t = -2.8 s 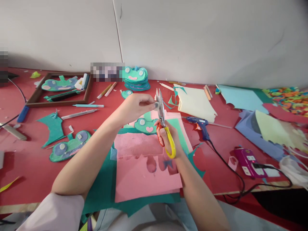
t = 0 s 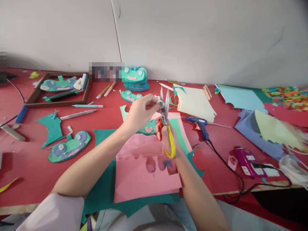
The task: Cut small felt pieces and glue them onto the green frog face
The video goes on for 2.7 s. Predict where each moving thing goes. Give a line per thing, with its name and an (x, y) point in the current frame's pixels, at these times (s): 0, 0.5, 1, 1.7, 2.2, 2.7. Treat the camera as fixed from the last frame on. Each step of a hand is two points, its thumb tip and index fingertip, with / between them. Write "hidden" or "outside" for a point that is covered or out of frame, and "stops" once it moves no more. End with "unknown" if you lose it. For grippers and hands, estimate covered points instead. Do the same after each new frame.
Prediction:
small round pale felt piece: (161, 105) (161, 105) (161, 104) (159, 103) (157, 102) (155, 101)
left hand: (161, 105)/(160, 107) (161, 105)/(161, 108) (159, 105)/(161, 107) (159, 104)/(159, 107) (157, 103)/(157, 105) (157, 101)/(155, 100)

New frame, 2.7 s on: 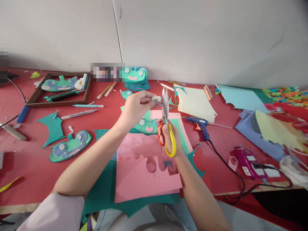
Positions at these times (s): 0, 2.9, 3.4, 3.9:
small round pale felt piece: (156, 101) (142, 122) (143, 122) hidden
left hand: (158, 101)/(156, 100) (141, 120)/(143, 121) (140, 120)/(142, 120) (140, 114)/(140, 114)

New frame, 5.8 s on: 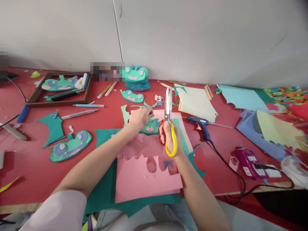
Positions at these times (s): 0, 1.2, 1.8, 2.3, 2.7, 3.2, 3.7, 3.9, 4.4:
small round pale felt piece: hidden hidden (146, 104) (142, 104) (144, 107) (143, 122) stops
left hand: (151, 115)/(151, 116) (154, 117)/(154, 119) (145, 108)/(148, 103) (142, 105)/(142, 105) (143, 109)/(143, 108) (142, 119)/(144, 122) (140, 121)/(142, 122) stops

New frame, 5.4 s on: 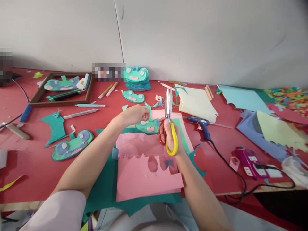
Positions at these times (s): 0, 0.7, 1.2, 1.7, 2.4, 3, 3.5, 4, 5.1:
scissors with yellow and red handles: (168, 118) (168, 118) (174, 118) (177, 117) (177, 116) (177, 116) (176, 116) (175, 116) (173, 118)
left hand: (145, 118)/(147, 121) (155, 120)/(158, 121) (153, 115)/(155, 113) (149, 110)/(153, 107) (156, 119)/(158, 116) (155, 121)/(159, 120) (156, 123)/(159, 124) (156, 124)/(160, 124) (140, 104)/(140, 112)
right hand: (166, 121)/(159, 124) (165, 120)/(160, 123) (173, 119)/(166, 124) (177, 117)/(169, 120) (178, 117)/(169, 120) (176, 116)/(170, 127) unknown

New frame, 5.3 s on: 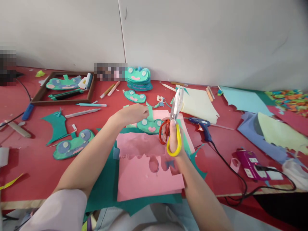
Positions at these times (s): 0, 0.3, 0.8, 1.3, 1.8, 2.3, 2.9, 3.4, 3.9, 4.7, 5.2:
scissors with yellow and red handles: (173, 119) (172, 119) (171, 119) (171, 118) (178, 118) (172, 119) (170, 119) (174, 120) (178, 118) stops
small round pale felt piece: hidden (145, 121) (148, 113) (151, 105) (148, 113) (144, 121) (145, 122) (159, 118) (160, 119) stops
left hand: (144, 114)/(144, 119) (145, 121)/(145, 119) (148, 117)/(145, 116) (150, 105)/(145, 114) unknown
right hand: (173, 120)/(164, 122) (171, 120)/(163, 124) (169, 121)/(162, 123) (169, 121)/(162, 123) (179, 119)/(169, 120) (176, 118)/(163, 124) (169, 121)/(161, 124) (166, 120)/(165, 125) (165, 121)/(167, 118) (165, 122)/(170, 118) (165, 121)/(170, 118)

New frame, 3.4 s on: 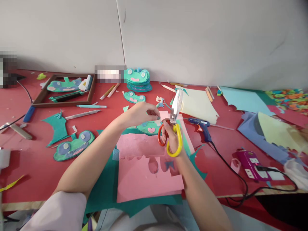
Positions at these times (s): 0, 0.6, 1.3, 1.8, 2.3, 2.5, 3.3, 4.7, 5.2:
scissors with yellow and red handles: (173, 121) (177, 118) (179, 118) (179, 119) (179, 119) (179, 118) (171, 119) (168, 121) (168, 121)
small round pale felt piece: (158, 119) (159, 120) (161, 122) (160, 122) (159, 122) (159, 123) (160, 100) (165, 103) (165, 103)
left hand: (157, 117)/(159, 118) (155, 120)/(160, 118) (162, 123)/(158, 125) (165, 120)/(158, 127) (158, 107)/(156, 118) (154, 110)/(156, 117) (162, 99)/(158, 104) (164, 104)/(163, 109) (165, 104)/(163, 109)
right hand: (164, 121)/(164, 126) (164, 121)/(166, 119) (164, 123)/(169, 118) (164, 122)/(169, 118) (164, 121)/(169, 119) (164, 122)/(169, 119) (163, 123)/(161, 121) (165, 126)/(159, 122) unknown

